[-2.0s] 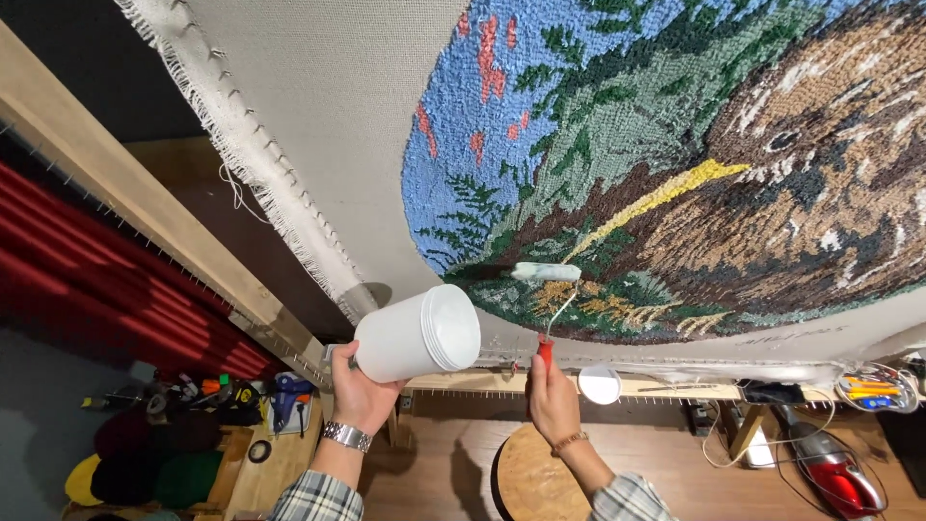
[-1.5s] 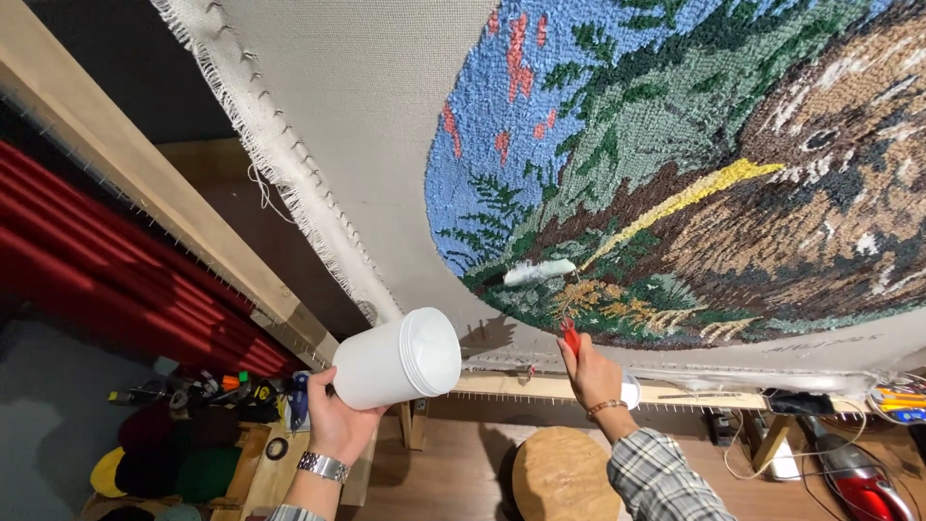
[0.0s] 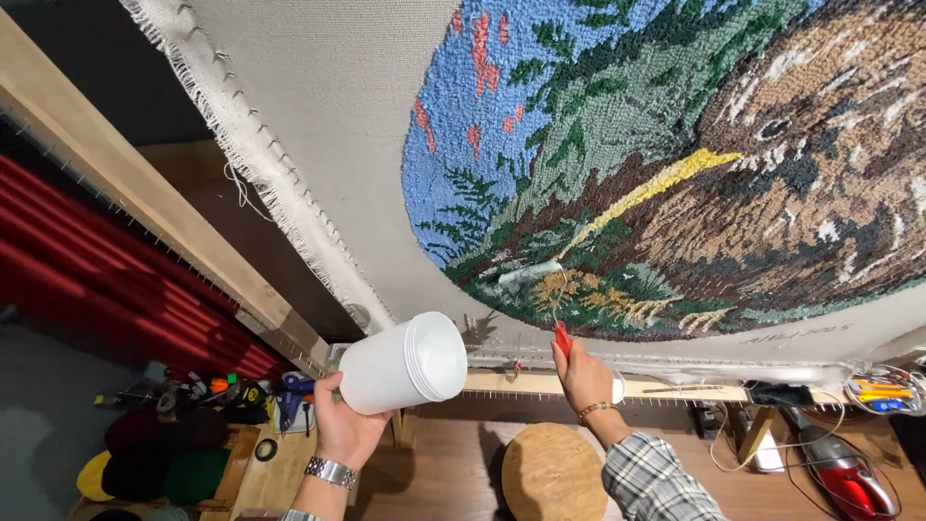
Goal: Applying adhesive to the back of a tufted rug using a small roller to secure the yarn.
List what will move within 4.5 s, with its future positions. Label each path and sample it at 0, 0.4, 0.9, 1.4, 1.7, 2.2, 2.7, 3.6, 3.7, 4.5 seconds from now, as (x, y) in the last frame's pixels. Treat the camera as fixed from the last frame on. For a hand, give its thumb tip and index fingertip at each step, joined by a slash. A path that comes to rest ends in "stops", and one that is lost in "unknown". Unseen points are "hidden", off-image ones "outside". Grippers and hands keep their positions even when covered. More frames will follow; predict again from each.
white plastic adhesive jar: (404, 363) (403, 364) (394, 366) (399, 369) (397, 370) (405, 369) (403, 371) (386, 381) stops
small paint roller with red handle: (558, 320) (538, 330) (518, 308) (524, 321) (521, 319) (563, 297) (566, 318) (544, 319) (576, 322) (533, 325)
left hand: (340, 373)/(366, 356) (339, 375)/(364, 356) (331, 378)/(357, 359) (337, 380)/(362, 361) (333, 382)/(358, 361) (341, 380)/(368, 359) (339, 383)/(365, 363) (324, 393)/(351, 372) stops
right hand: (553, 347)/(568, 358) (536, 357)/(547, 365) (516, 335)/(535, 340) (525, 346)/(545, 353) (522, 346)/(542, 352) (556, 317)/(571, 327) (563, 339)/(573, 351) (548, 339)/(566, 348) (580, 349)/(596, 359) (524, 344)/(522, 367)

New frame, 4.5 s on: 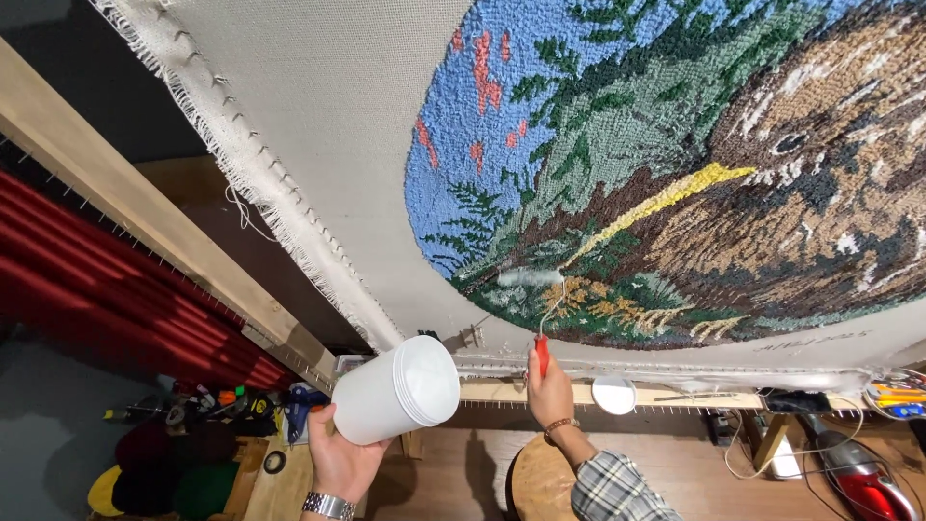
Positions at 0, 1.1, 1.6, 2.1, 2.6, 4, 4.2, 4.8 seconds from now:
white plastic adhesive jar: (396, 391) (352, 406) (343, 408) (360, 402) (361, 402) (379, 404) (382, 404) (399, 399)
small paint roller with red handle: (541, 333) (477, 346) (470, 344) (490, 346) (509, 341) (516, 326) (523, 317) (495, 310)
left hand: (333, 404)/(359, 382) (284, 426)/(310, 407) (275, 429)/(304, 409) (292, 424)/(320, 400) (294, 424)/(321, 400) (314, 424)/(340, 400) (317, 424)/(345, 402) (335, 414)/(361, 392)
right hand: (533, 353)/(530, 376) (472, 358)/(454, 393) (468, 356)/(463, 393) (491, 352)/(491, 389) (510, 348)/(510, 384) (522, 333)/(538, 361) (526, 324)/(543, 353) (501, 316)/(520, 343)

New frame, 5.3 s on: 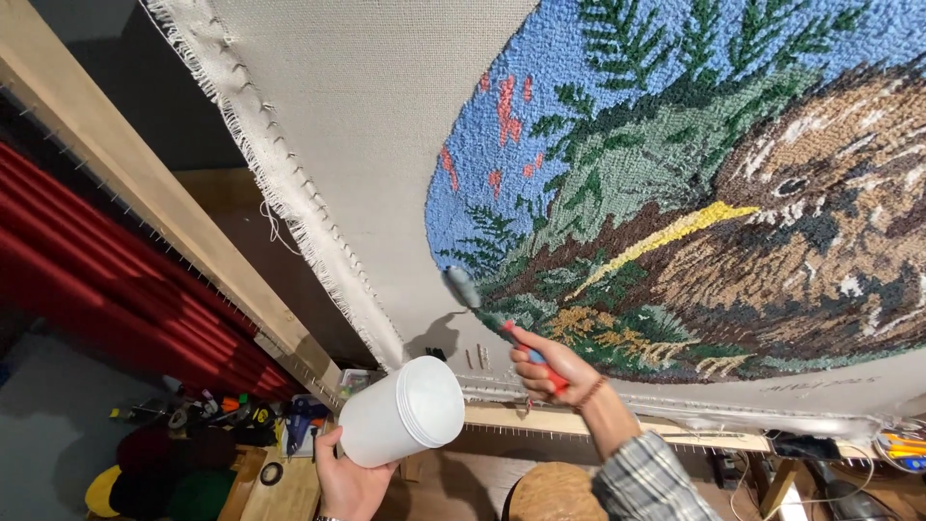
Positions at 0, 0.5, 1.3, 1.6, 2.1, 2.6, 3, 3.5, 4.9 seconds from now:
white plastic adhesive jar: (401, 412) (403, 413) (407, 411) (407, 408) (410, 410) (426, 404) (421, 408) (423, 406) (428, 405)
small paint roller with red handle: (506, 324) (515, 321) (499, 314) (584, 317) (499, 306) (599, 309) (552, 304) (602, 311) (604, 349)
left hand: (339, 425)/(364, 406) (340, 424)/(366, 406) (346, 422)/(370, 403) (344, 419)/(369, 402) (345, 423)/(375, 402) (365, 412)/(393, 392) (359, 418)/(388, 397) (362, 416)/(391, 398) (367, 412)/(394, 395)
right hand: (514, 332)/(531, 360) (525, 329)/(539, 358) (507, 317)/(517, 349) (598, 326)/(606, 362) (510, 312)/(522, 343) (608, 316)/(608, 341) (562, 310)/(576, 348) (601, 318)/(599, 363) (599, 373)/(609, 390)

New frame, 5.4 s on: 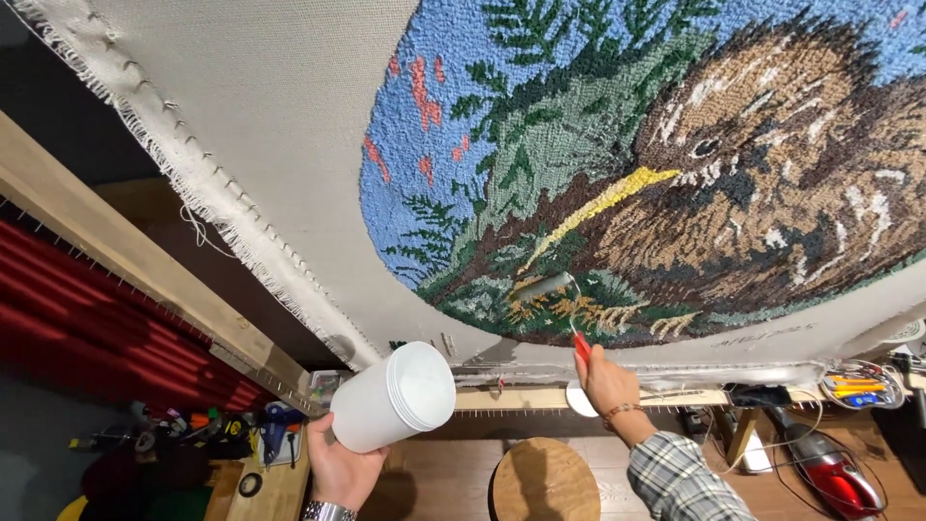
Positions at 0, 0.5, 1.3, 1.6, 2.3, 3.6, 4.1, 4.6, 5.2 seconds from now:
white plastic adhesive jar: (394, 398) (393, 398) (381, 394) (383, 396) (387, 389) (381, 391) (374, 399) (354, 406) (354, 410)
small paint roller with red handle: (576, 330) (553, 319) (567, 334) (508, 324) (505, 338) (508, 364) (488, 362) (491, 374) (486, 367)
left hand: (331, 413)/(358, 393) (330, 412)/(357, 393) (318, 405)/(345, 386) (321, 406)/(349, 390) (325, 400)/(355, 385) (319, 401)/(348, 385) (312, 408)/(341, 393) (293, 417)/(321, 401) (291, 421)/(322, 403)
right hand: (574, 357)/(590, 368) (553, 343)/(573, 350) (572, 354)/(596, 360) (513, 337)/(527, 347) (510, 352)/(519, 367) (508, 377)/(502, 398) (485, 372)/(484, 401) (494, 375)/(486, 404) (490, 365)/(486, 397)

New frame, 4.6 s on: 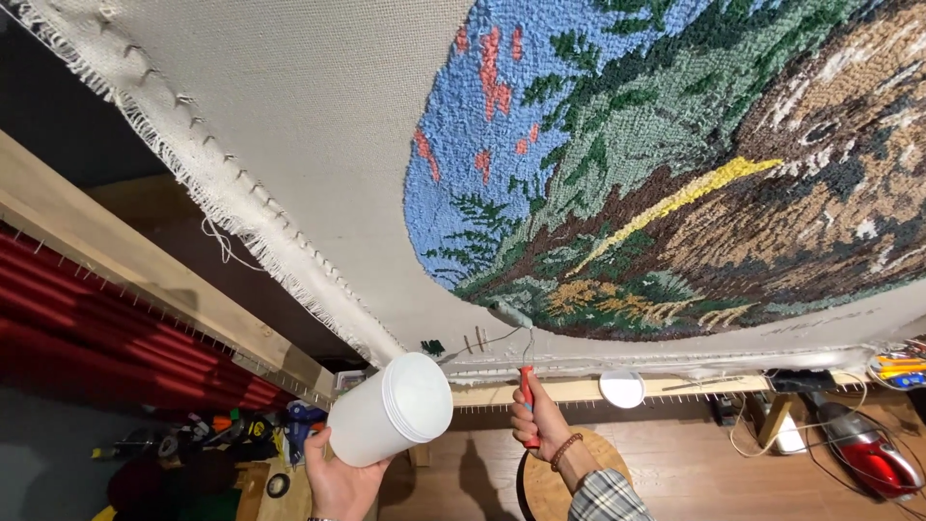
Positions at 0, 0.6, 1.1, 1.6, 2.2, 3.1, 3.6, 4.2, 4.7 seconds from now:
white plastic adhesive jar: (389, 410) (390, 414) (396, 418) (408, 414) (399, 430) (392, 454) (395, 450) (412, 438) (416, 437)
small paint roller with red handle: (525, 368) (520, 360) (530, 357) (524, 358) (512, 344) (516, 343) (519, 343) (549, 335) (510, 369)
left hand: (329, 425)/(355, 405) (327, 429)/(355, 407) (332, 435)/(358, 413) (345, 430)/(369, 408) (334, 453)/(359, 426) (325, 486)/(352, 453) (329, 483)/(355, 449) (348, 466)/(375, 436) (351, 465)/(377, 437)
right hand: (529, 368)/(522, 400) (524, 359)/(521, 391) (533, 355)/(530, 391) (527, 357)/(525, 391) (517, 342)/(516, 372) (520, 343)/(521, 370) (523, 340)/(525, 370) (552, 334)/(554, 367) (513, 369)/(516, 406)

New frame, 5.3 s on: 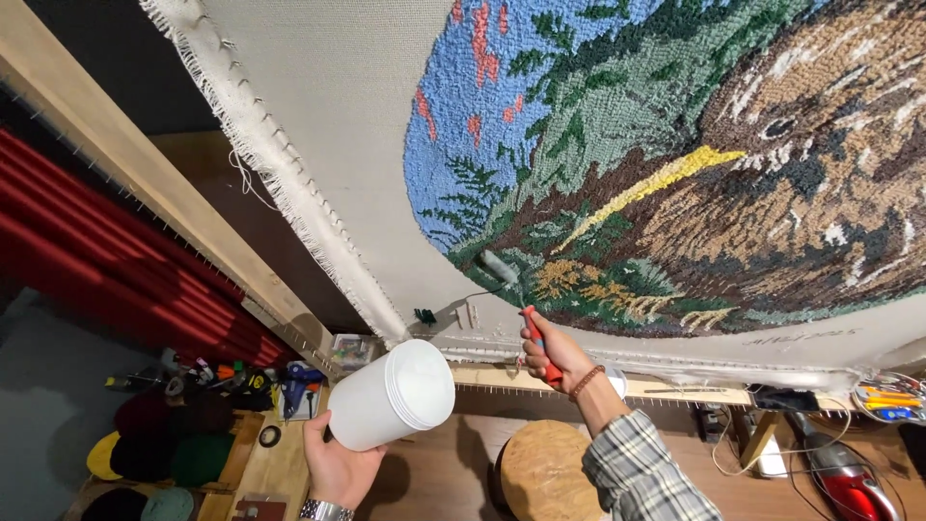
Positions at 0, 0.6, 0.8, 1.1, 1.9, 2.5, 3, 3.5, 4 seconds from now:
small paint roller with red handle: (527, 308) (475, 321) (484, 307) (503, 301) (516, 330) (487, 298) stops
left hand: (328, 411)/(356, 391) (329, 412)/(356, 392) (326, 410)/(353, 390) (326, 408)/(354, 388) (340, 412)/(370, 391) (329, 419)/(355, 396) (316, 422)/(343, 399) stops
right hand: (528, 310)/(526, 338) (476, 321)/(479, 349) (487, 306)/(487, 332) (505, 300)/(507, 327) (516, 332)/(522, 366) (488, 298)/(490, 329) (497, 296)/(502, 325) stops

